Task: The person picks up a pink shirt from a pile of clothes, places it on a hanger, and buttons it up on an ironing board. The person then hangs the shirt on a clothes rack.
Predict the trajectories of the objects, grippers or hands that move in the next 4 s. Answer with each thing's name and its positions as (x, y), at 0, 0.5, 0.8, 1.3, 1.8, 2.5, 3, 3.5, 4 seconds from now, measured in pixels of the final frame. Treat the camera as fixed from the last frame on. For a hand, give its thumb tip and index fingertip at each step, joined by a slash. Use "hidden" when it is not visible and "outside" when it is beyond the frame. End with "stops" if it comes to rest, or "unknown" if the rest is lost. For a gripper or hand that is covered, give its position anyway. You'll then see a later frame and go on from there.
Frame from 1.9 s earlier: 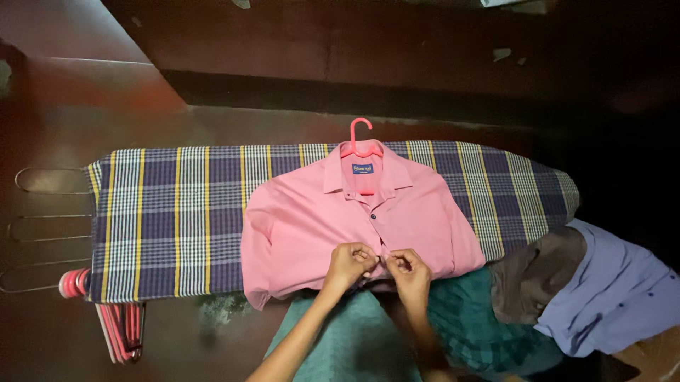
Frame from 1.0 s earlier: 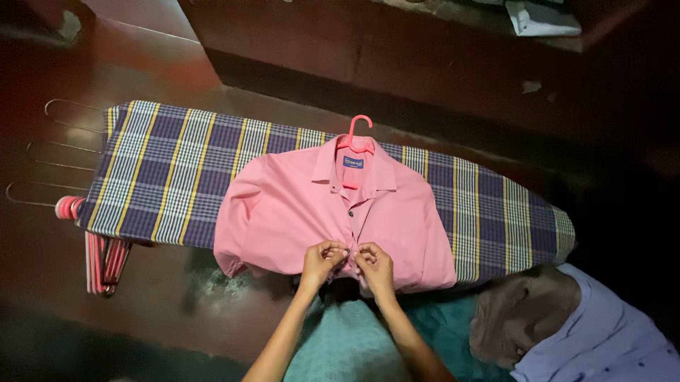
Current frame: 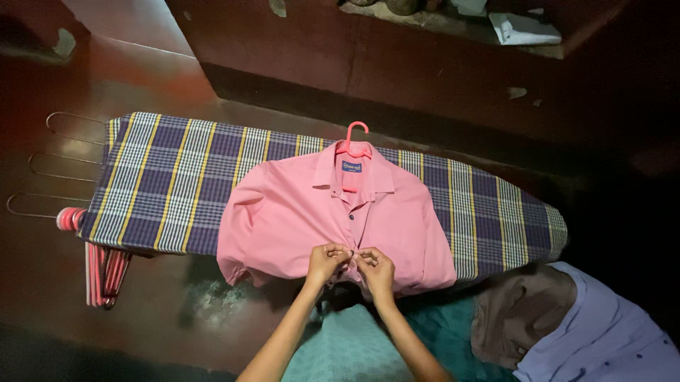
left hand: (348, 252)/(349, 252) (346, 254)/(349, 254) (346, 255)/(348, 253) (346, 257)/(349, 257) (348, 253)/(353, 258) (348, 255)/(350, 258) (348, 254)/(350, 258) (350, 255)/(351, 257) (333, 283)/(331, 278)
right hand: (357, 256)/(357, 253) (357, 252)/(351, 253) (356, 254)/(355, 251) (355, 256)/(354, 252) (356, 256)/(358, 250) (352, 261)/(356, 252) (352, 260)/(356, 252) (362, 255)/(360, 251) (352, 292)/(352, 288)

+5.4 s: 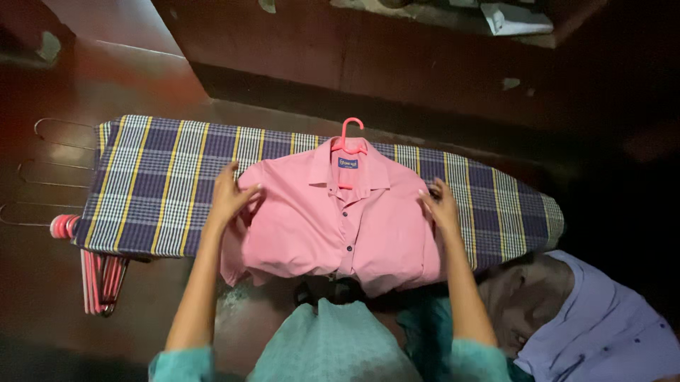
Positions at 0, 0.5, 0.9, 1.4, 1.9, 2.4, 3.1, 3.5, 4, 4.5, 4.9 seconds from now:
pink button-up shirt: (341, 225) (335, 221) (351, 293) (345, 209) (336, 196) (335, 207) stops
pink plastic hanger: (348, 151) (351, 150) (385, 227) (381, 63) (352, 90) hidden hidden hidden hidden hidden hidden
left hand: (262, 184)/(237, 160) (254, 178)/(251, 176) (203, 296)/(200, 287) (203, 84)/(199, 76) (243, 104)/(241, 93) (332, 198)/(333, 187) (338, 199)/(335, 196) (341, 197)/(339, 197) stops
right hand: (419, 193)/(436, 177) (411, 183)/(414, 176) (486, 267)/(488, 263) (482, 107)/(487, 101) (415, 117)/(419, 113) (345, 191)/(349, 190) (351, 198)/(354, 200) (349, 197)/(352, 197) (349, 196)/(351, 194) (347, 200)/(349, 198) (348, 198)/(346, 198)

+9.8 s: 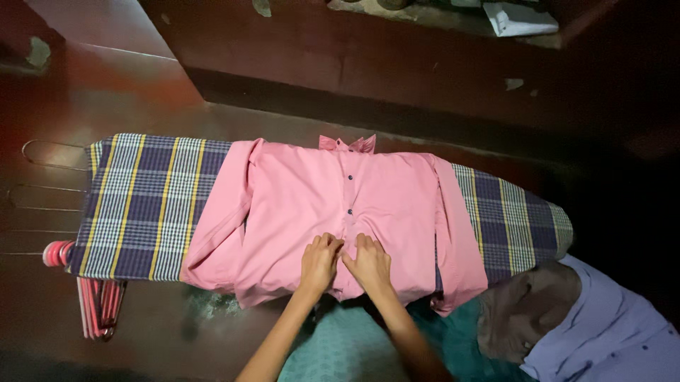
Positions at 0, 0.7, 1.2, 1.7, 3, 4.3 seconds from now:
left hand: (339, 254)/(343, 244) (347, 246)/(346, 246) (350, 249)/(351, 246) (351, 251)/(351, 247) (353, 251)/(355, 248) (341, 262)/(341, 258)
right hand: (343, 252)/(358, 245) (355, 247)/(361, 246) (357, 248)/(361, 246) (357, 251)/(361, 248) (356, 255)/(360, 247) (368, 253)/(369, 248)

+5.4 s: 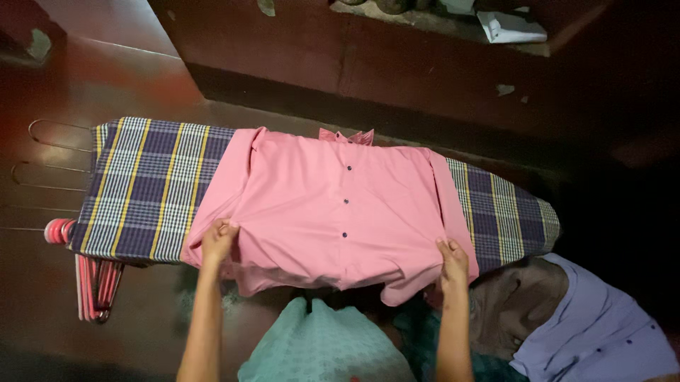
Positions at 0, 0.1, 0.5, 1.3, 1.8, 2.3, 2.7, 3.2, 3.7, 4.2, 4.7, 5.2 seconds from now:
left hand: (240, 224)/(237, 222) (230, 220)/(227, 222) (234, 163)/(230, 158) (335, 211)/(333, 208) (336, 209)/(335, 209) (337, 213)/(338, 212) stops
right hand: (437, 240)/(436, 235) (445, 233)/(447, 226) (439, 185)/(449, 173) (338, 216)/(347, 209) (347, 211)/(347, 210) (345, 213)/(346, 209) stops

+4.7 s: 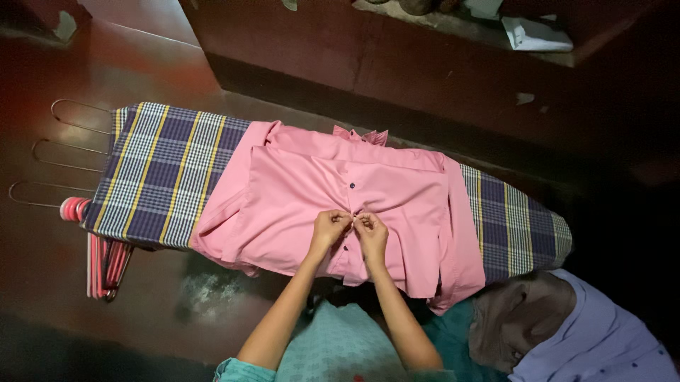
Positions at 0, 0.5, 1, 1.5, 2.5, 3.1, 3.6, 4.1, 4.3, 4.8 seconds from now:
left hand: (350, 217)/(353, 220) (350, 216)/(351, 221) (349, 220)/(347, 220) (347, 216)/(342, 211) (346, 249)/(344, 246) stops
right hand: (356, 220)/(356, 218) (355, 219)/(357, 217) (357, 222)/(355, 222) (362, 221)/(359, 221) (356, 251)/(357, 252) stops

